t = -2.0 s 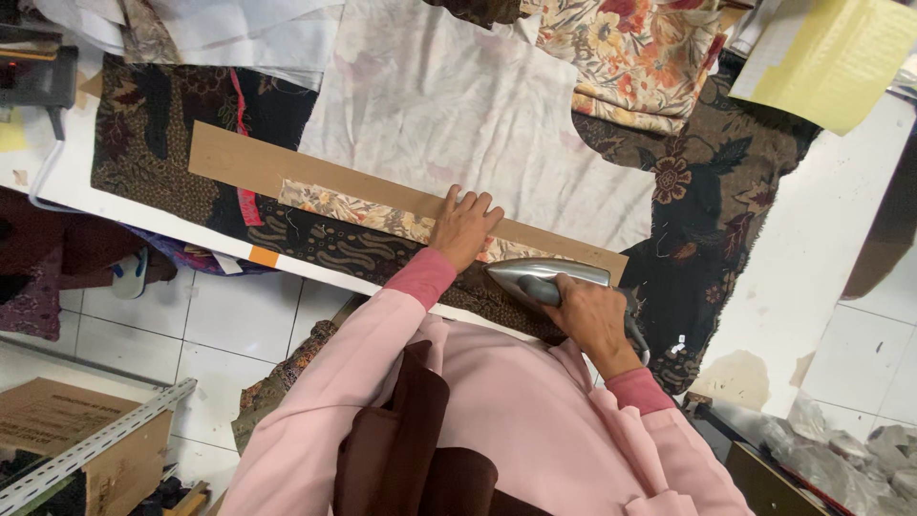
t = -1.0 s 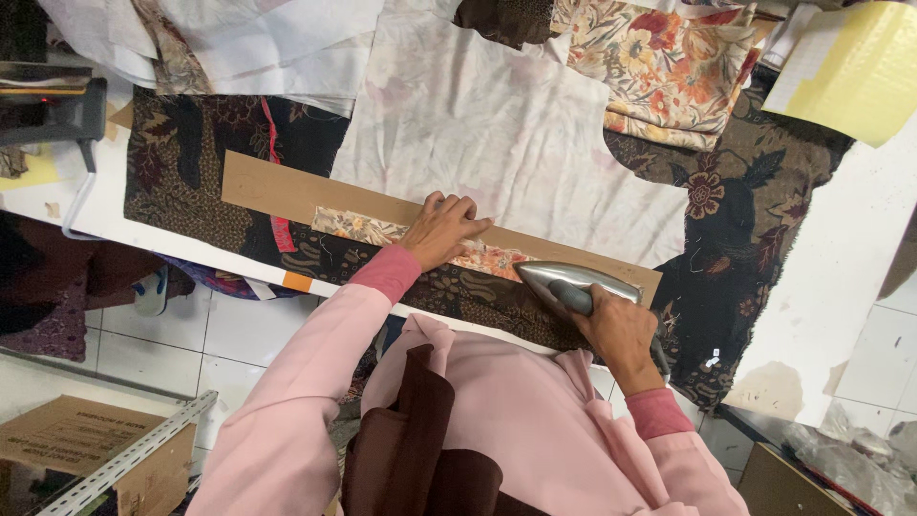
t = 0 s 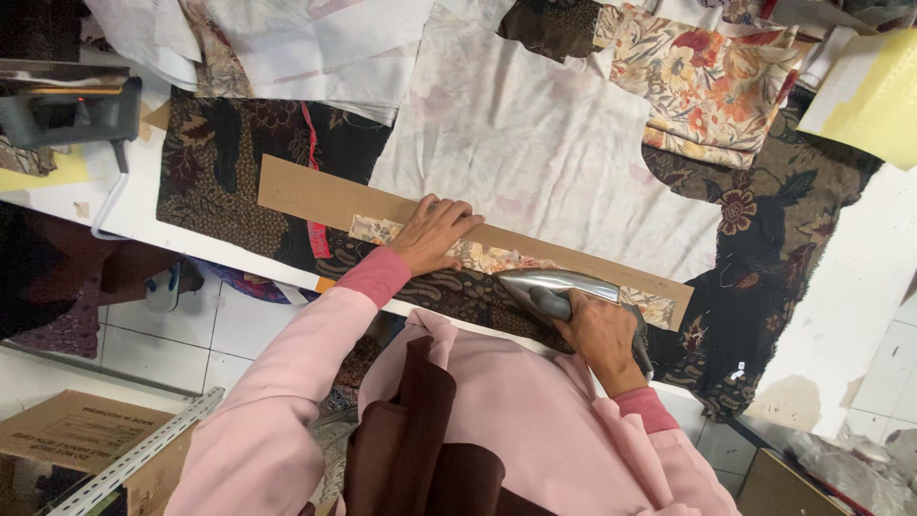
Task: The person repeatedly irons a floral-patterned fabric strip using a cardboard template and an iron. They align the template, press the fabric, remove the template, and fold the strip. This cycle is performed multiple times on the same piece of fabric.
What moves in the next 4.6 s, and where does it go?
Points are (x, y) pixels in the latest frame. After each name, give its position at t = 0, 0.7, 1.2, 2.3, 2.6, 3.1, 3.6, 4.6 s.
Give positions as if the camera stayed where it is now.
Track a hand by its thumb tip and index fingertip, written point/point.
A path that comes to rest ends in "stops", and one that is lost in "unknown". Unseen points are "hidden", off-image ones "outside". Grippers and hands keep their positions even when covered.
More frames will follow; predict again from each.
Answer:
gray and silver iron: (563, 295) (531, 294) (514, 276) (469, 274) (471, 275) (465, 273) (413, 249) (482, 269)
left hand: (458, 269)/(482, 218) (453, 256)/(480, 218) (419, 255)/(436, 195) (399, 226)/(431, 199) (377, 228)/(393, 193) (370, 222)/(399, 193) (375, 196)/(398, 197) (396, 219)/(412, 193)
right hand: (554, 315)/(570, 303) (522, 315)/(537, 301) (502, 301)/(518, 287) (453, 293)/(474, 280) (452, 294)/(475, 280) (450, 292)/(469, 276) (393, 269)/(413, 261) (465, 294)/(489, 286)

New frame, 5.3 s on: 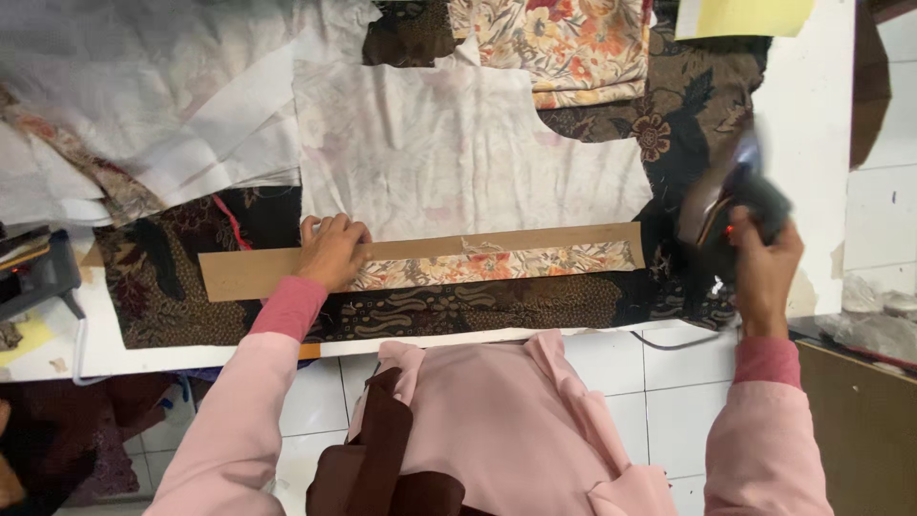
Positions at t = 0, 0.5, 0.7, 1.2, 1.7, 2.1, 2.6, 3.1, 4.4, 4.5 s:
long brown cardboard template: (427, 251) (439, 250) (434, 251) (218, 112) (187, 117) (183, 125) stops
floral fabric piece with white backing: (458, 165) (481, 164) (478, 165) (472, 175) (449, 174) (385, 185) (371, 191) (377, 176) (516, 152) (494, 196)
left hand: (367, 256)/(366, 244) (366, 251)/(365, 249) (357, 249)/(358, 247) (91, 206)/(89, 205) (198, 209)/(186, 189) (256, 284)/(253, 260) (327, 299)/(331, 284) (326, 276)/(336, 263) (447, 245)/(459, 235) (446, 279)/(452, 272)
right hand: (735, 217)/(735, 212) (631, 271)/(656, 275) (606, 271)/(647, 271) (600, 271)/(619, 273) (535, 221)/(542, 213) (324, 284)/(304, 262) (440, 296)/(424, 281) (442, 283)/(440, 261) (639, 237)/(634, 222) (604, 276)/(598, 269)

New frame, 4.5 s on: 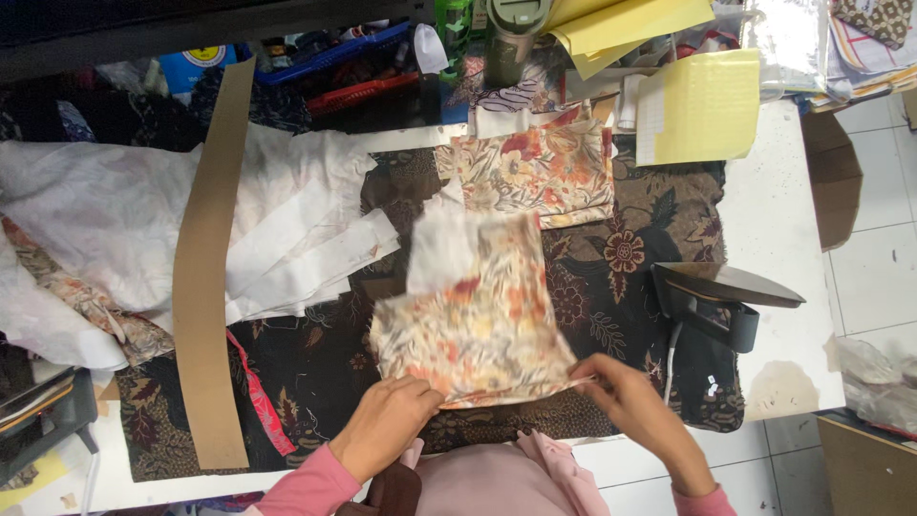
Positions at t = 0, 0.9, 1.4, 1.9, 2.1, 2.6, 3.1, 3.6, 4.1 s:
long brown cardboard template: (201, 265) (201, 265) (201, 265) (201, 265) (201, 265) (201, 265) (201, 265) (173, 255) (116, 306)
floral fabric piece with white backing: (473, 315) (478, 286) (534, 177) (532, 176) stops
floral fabric piece with white backing: (160, 215) (160, 215) (160, 215) (160, 215) (160, 215) (160, 215) (160, 215) (86, 273) (190, 221)
left hand: (429, 408)/(434, 400) (440, 293)/(435, 275) (482, 192)/(474, 145) (501, 221)/(506, 211) (504, 214)/(505, 202) (397, 285)/(396, 268) (248, 336)/(233, 323) (178, 304)/(188, 290) (112, 318)/(119, 309)
right hand: (580, 387)/(575, 380) (521, 281)/(535, 262) (585, 176)/(605, 152) (557, 227)/(564, 199) (585, 208)/(584, 188) (544, 261)/(534, 231) (278, 221)/(288, 226) (166, 222)/(181, 224) (339, 134)/(331, 114)

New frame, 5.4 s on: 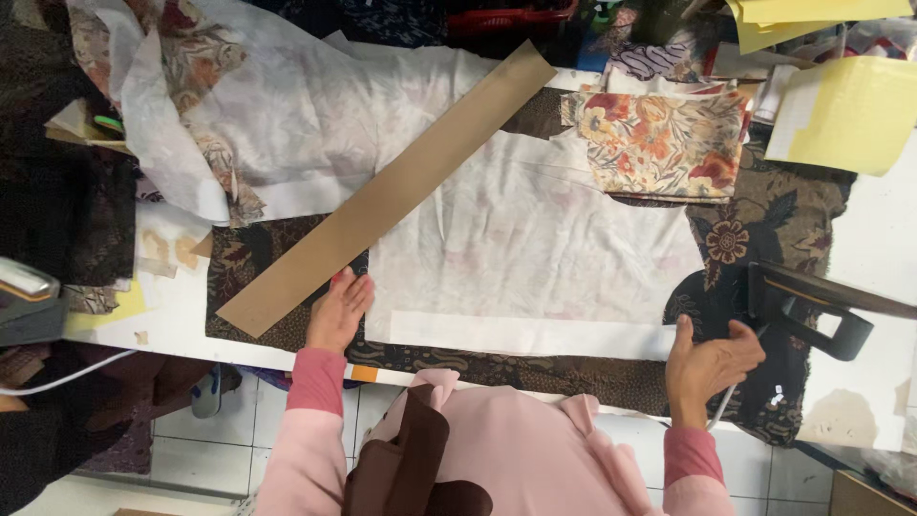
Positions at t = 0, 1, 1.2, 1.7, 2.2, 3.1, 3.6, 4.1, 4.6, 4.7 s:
long brown cardboard template: (390, 193) (356, 210) (399, 252) (465, 295) (482, 296) (478, 291) (479, 291) stops
floral fabric piece with white backing: (516, 251) (516, 251) (516, 251) (516, 251) (516, 251) (516, 251) (516, 251) (536, 236) stops
left hand: (346, 274)/(354, 273) (251, 265)/(265, 253) (324, 284)/(328, 273) (405, 308)/(397, 300) (385, 318)/(354, 313) (474, 337)/(482, 313) (497, 345)/(507, 320) (495, 321)/(499, 314) (485, 312)/(485, 302) (477, 313)/(477, 297)
right hand: (680, 319)/(735, 326) (491, 138)/(478, 135) (620, 221)/(621, 207) (677, 317)/(687, 311) (670, 318)/(698, 302) (659, 316)/(692, 294) (689, 336)/(668, 317) (644, 352)/(660, 324) (658, 331)/(671, 314) (659, 333)/(671, 301)

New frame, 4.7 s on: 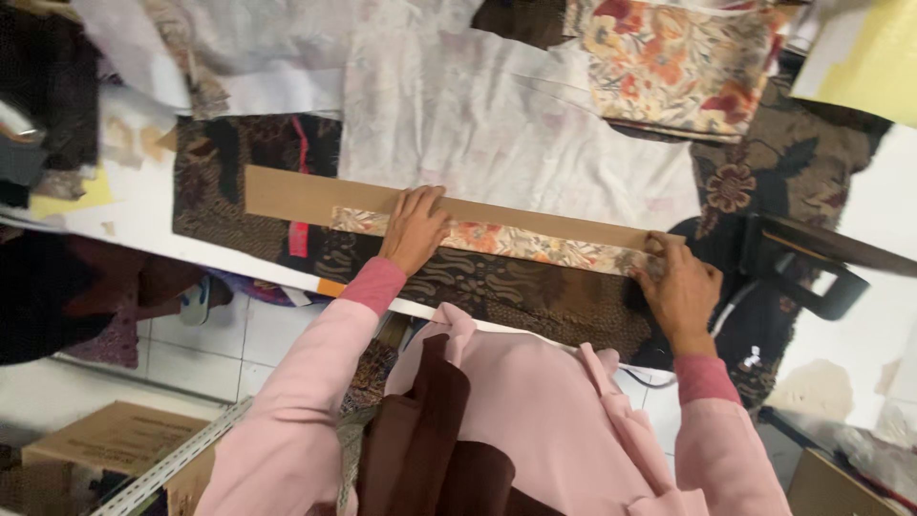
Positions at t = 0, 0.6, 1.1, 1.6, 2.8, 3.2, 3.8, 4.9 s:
gray and silver iron: (817, 261) (817, 261) (817, 261) (817, 261) (817, 261) (817, 261) (817, 261) (780, 238)
floral fabric piece with white backing: (502, 143) (488, 138) (476, 132) (474, 132) (518, 139) (519, 137) (517, 142) (511, 142)
left hand: (444, 232)/(445, 214) (425, 243)/(416, 189) (415, 232)/(416, 193) (413, 227)/(417, 194) (532, 245)/(549, 211) (540, 229)/(569, 213) (560, 251)/(593, 258) (560, 256)/(593, 261)
right hand: (635, 271)/(654, 236) (638, 273)/(658, 233) (637, 274)/(658, 233) (638, 276)/(658, 236) (642, 262)/(658, 228) (643, 265)/(660, 228) (653, 263)/(660, 231) (769, 267)/(791, 279)

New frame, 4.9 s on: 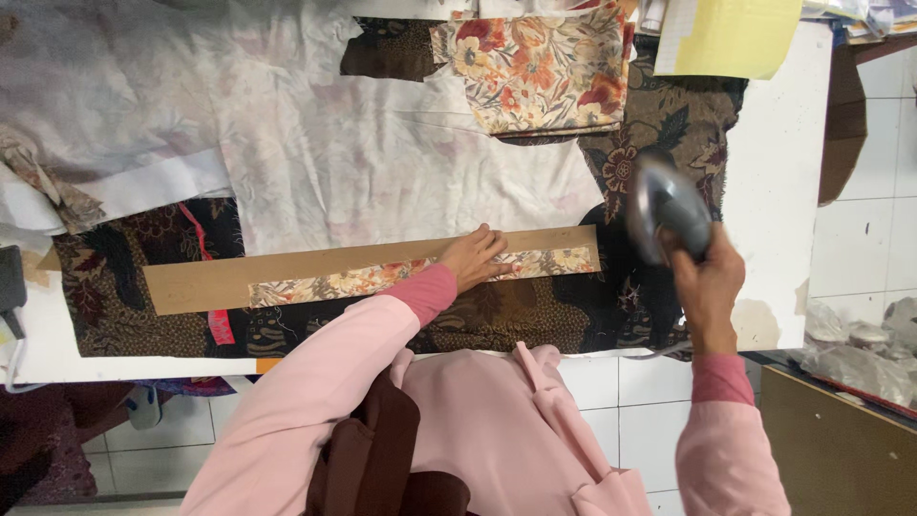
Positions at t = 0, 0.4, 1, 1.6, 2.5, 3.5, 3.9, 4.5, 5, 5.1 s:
gray and silver iron: (668, 209) (587, 280) (555, 278) (560, 275) (566, 272) (498, 282) (500, 282) (441, 293) stops
long brown cardboard template: (375, 257) (373, 257) (377, 259) (381, 259) (382, 262) (374, 262) (373, 263) (366, 262) (354, 262) (355, 262)
floral fabric piece with white backing: (398, 175) (397, 172) (402, 175) (407, 177) (407, 175) (395, 176) (394, 176) (386, 175) (376, 176) (376, 176)
left hand: (484, 268)/(517, 265) (482, 269)/(517, 264) (486, 262)/(514, 245) (431, 295)/(428, 232) (412, 272)/(433, 262) (374, 303)/(371, 250) (358, 295)/(364, 250) (350, 292)/(357, 251) (308, 305)/(311, 254) (308, 302)/(312, 254)
right hand: (666, 238)/(687, 244) (574, 306)/(590, 289) (545, 303)/(564, 288) (540, 298)/(558, 284) (543, 288)/(567, 279) (476, 309)/(491, 294) (470, 306)/(488, 291) (410, 322)/(421, 306) (402, 319)/(416, 306) (400, 318)/(415, 306)

